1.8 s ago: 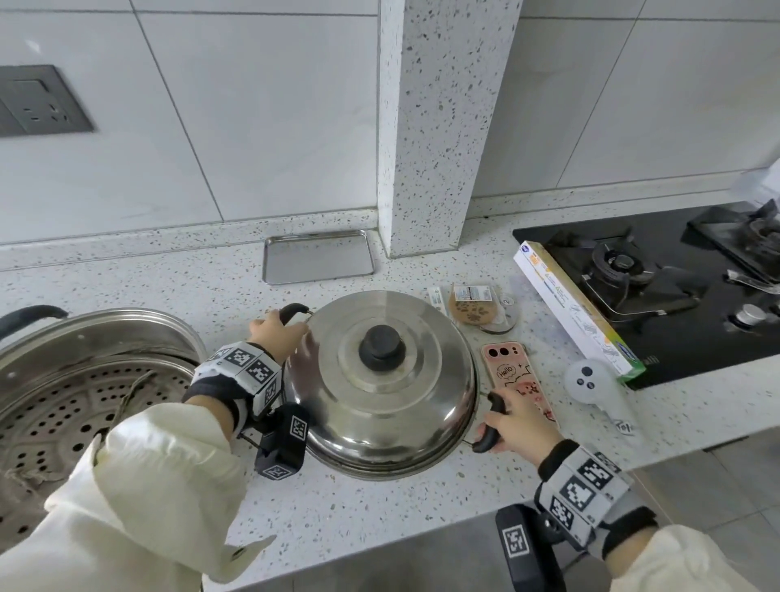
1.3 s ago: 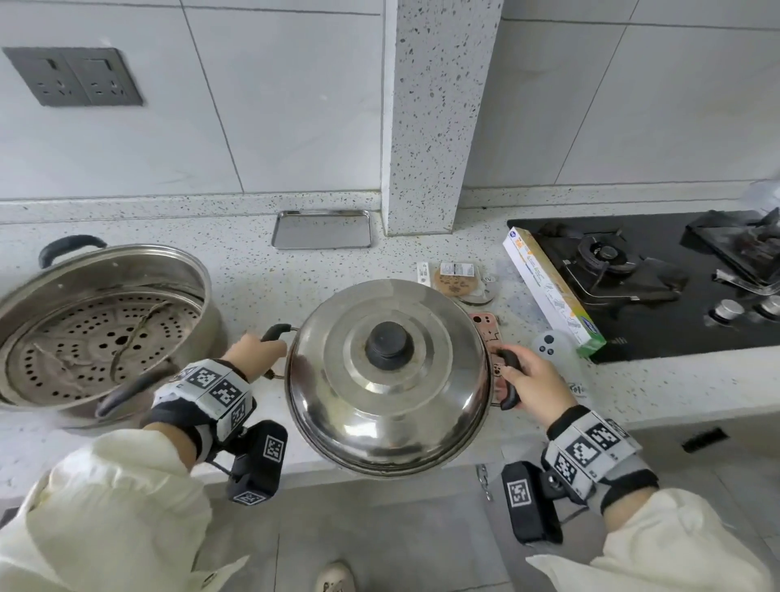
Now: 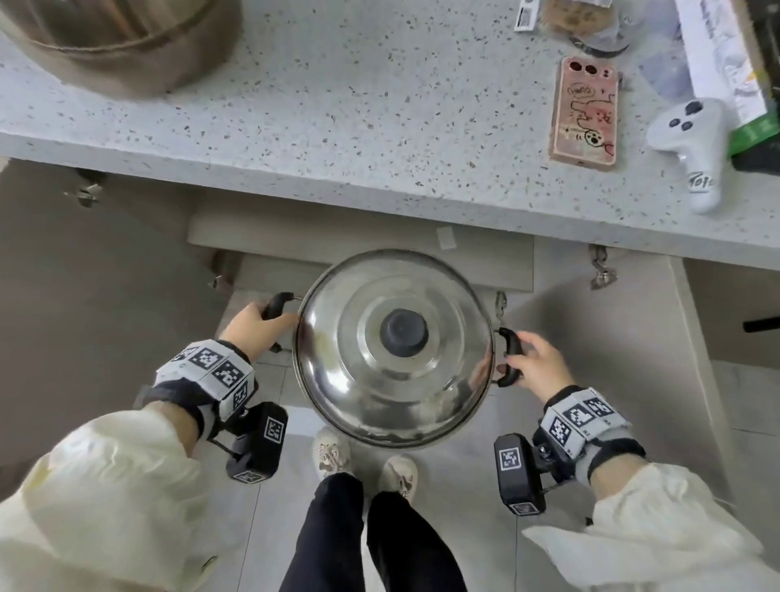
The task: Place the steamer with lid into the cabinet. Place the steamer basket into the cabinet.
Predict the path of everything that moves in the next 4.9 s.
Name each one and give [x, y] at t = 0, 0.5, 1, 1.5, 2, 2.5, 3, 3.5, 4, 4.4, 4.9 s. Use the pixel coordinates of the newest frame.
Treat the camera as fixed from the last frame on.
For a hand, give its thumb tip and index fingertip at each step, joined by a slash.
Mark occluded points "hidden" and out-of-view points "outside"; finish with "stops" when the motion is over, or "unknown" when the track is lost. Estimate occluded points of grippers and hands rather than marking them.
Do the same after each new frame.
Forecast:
steel steamer pot with lid: [395, 348] [425, 278] [437, 251] [447, 226] [442, 232] stops
open steel steamer basket: [122, 30] [122, 30] [122, 30] [122, 30] [122, 30] [122, 30] [122, 30] [122, 30] [270, 55] [272, 68] [258, 101]
left hand: [302, 316]/[287, 321] [370, 253]/[355, 248] [368, 222]/[369, 208] [382, 200]/[388, 186] [369, 250]/[372, 240] [299, 238]/[316, 256] outside outside outside outside outside
right hand: [507, 361]/[505, 333] [507, 290]/[509, 277] [510, 248]/[519, 234] [521, 217]/[528, 203] [489, 250]/[511, 245] [352, 267]/[350, 272] outside outside outside outside outside

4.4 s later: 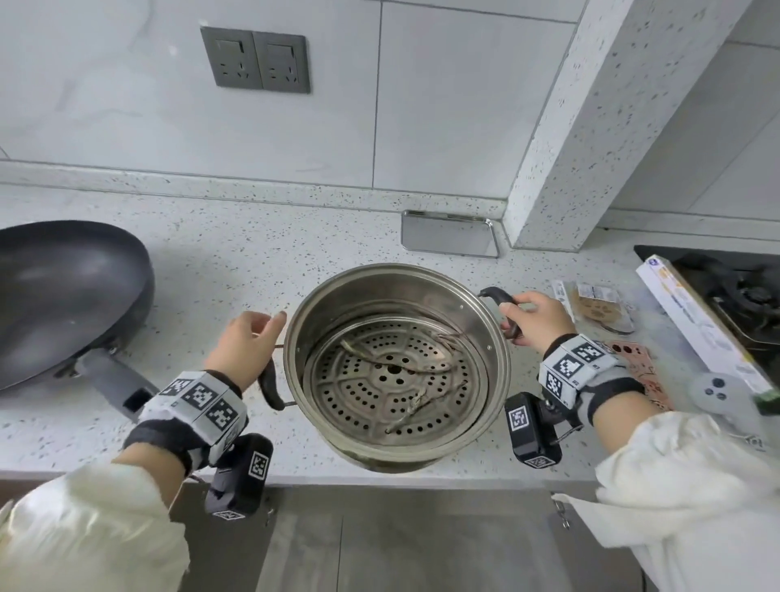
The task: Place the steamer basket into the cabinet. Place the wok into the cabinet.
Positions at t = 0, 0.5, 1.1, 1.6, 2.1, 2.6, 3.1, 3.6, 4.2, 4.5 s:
open steel steamer basket: [395, 366] [426, 429] outside outside [388, 503] [379, 450] [372, 429] [377, 454] stops
left hand: [285, 311]/[274, 321] [288, 415]/[293, 452] outside outside [316, 522]/[320, 516] [313, 457]/[310, 451] [309, 423]/[308, 407] [326, 478]/[329, 477] outside outside
right hand: [502, 304]/[505, 300] [555, 373]/[552, 373] [628, 569]/[632, 576] outside/[526, 569] [463, 487]/[463, 464] [443, 427]/[442, 415] [434, 401]/[438, 387] [434, 464]/[431, 465] [417, 587]/outside [297, 580]/[286, 563]

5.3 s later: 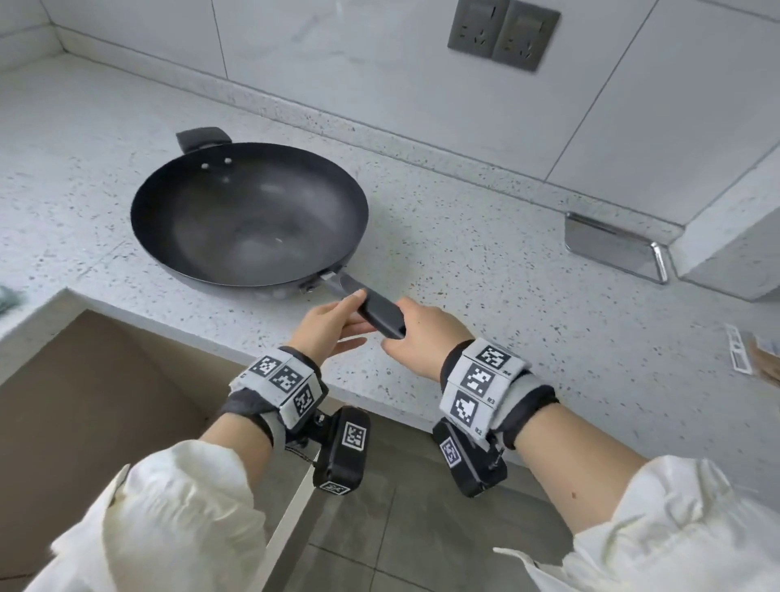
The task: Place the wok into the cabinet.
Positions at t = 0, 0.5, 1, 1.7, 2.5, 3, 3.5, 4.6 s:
black wok: [250, 217] [253, 243] [280, 281] [347, 513] [432, 565] [426, 516] [438, 476] [455, 453]
left hand: [366, 290]/[377, 305] [412, 307]/[413, 312] [472, 414]/[471, 419] outside outside outside [513, 540]/[510, 541] [474, 505]/[480, 504]
right hand: [383, 337]/[395, 319] [433, 357]/[436, 340] [489, 493]/[491, 471] outside outside outside [523, 577]/[524, 572] [535, 493]/[550, 484]

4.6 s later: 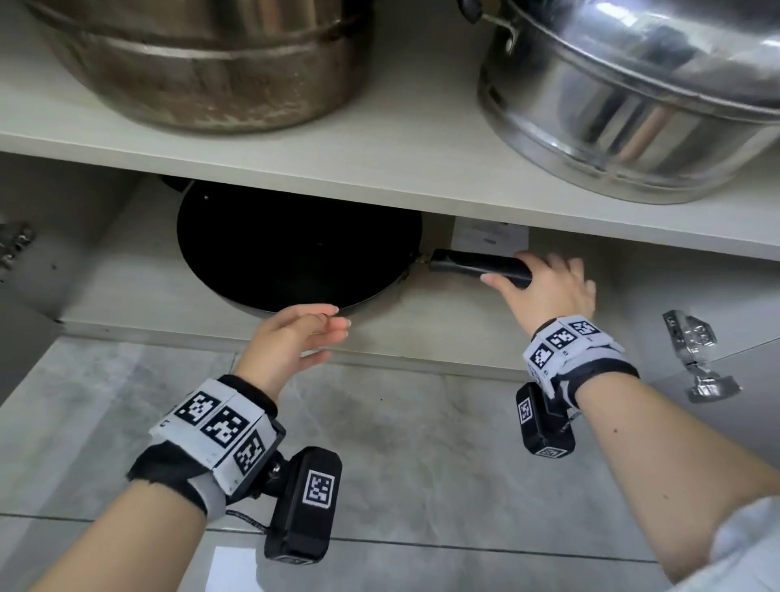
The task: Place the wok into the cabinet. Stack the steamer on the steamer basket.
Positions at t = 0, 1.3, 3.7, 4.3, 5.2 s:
steel steamer pot with lid: [640, 79] [640, 79] outside outside outside
black wok: [300, 242] [263, 231] stops
left hand: [324, 314]/[343, 307] [514, 31]/[483, 25] unknown
right hand: [486, 272]/[517, 256] [706, 238]/[697, 266] outside outside outside

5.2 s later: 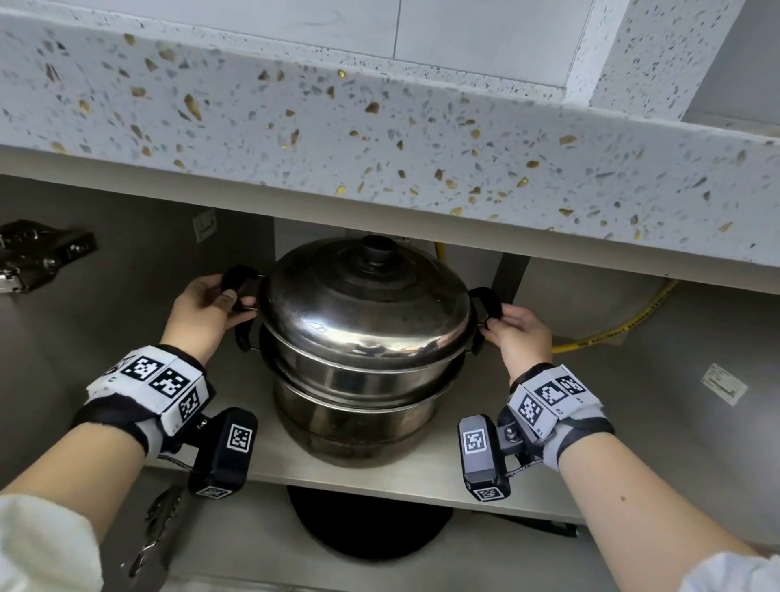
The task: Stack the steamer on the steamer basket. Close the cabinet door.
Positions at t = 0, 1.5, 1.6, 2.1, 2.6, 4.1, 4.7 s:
steel steamer pot with lid: [364, 317] [340, 364] stops
beige cabinet door: [30, 385] [30, 385] [30, 385] [30, 385] [30, 385] [30, 385] outside
left hand: [228, 291]/[227, 277] [329, 412]/[324, 411] [396, 436]/[395, 431] unknown
right hand: [491, 323]/[493, 307] [595, 441]/[564, 462] [701, 464]/[676, 509] unknown

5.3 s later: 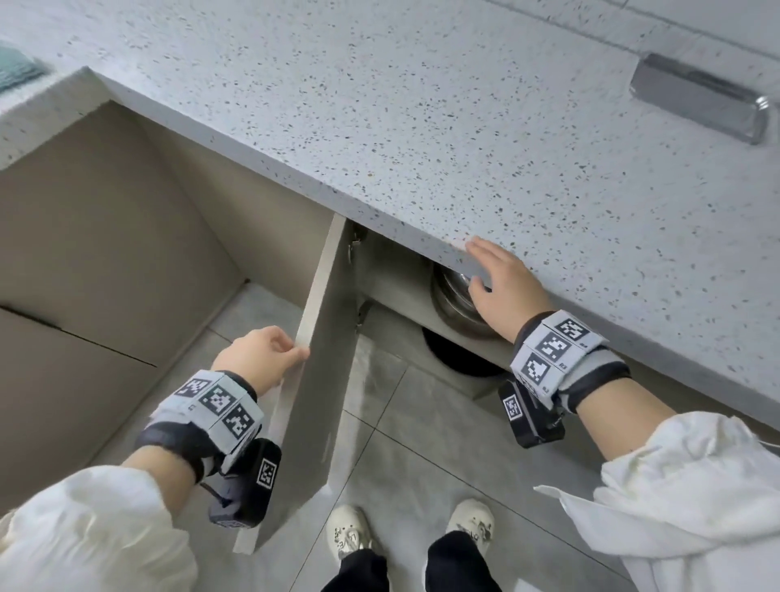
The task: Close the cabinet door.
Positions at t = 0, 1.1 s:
beige cabinet door: [311, 378] [382, 277]
left hand: [308, 346]/[294, 356] [509, 313]/[483, 295]
right hand: [478, 275]/[466, 239] [568, 281]/[532, 264]

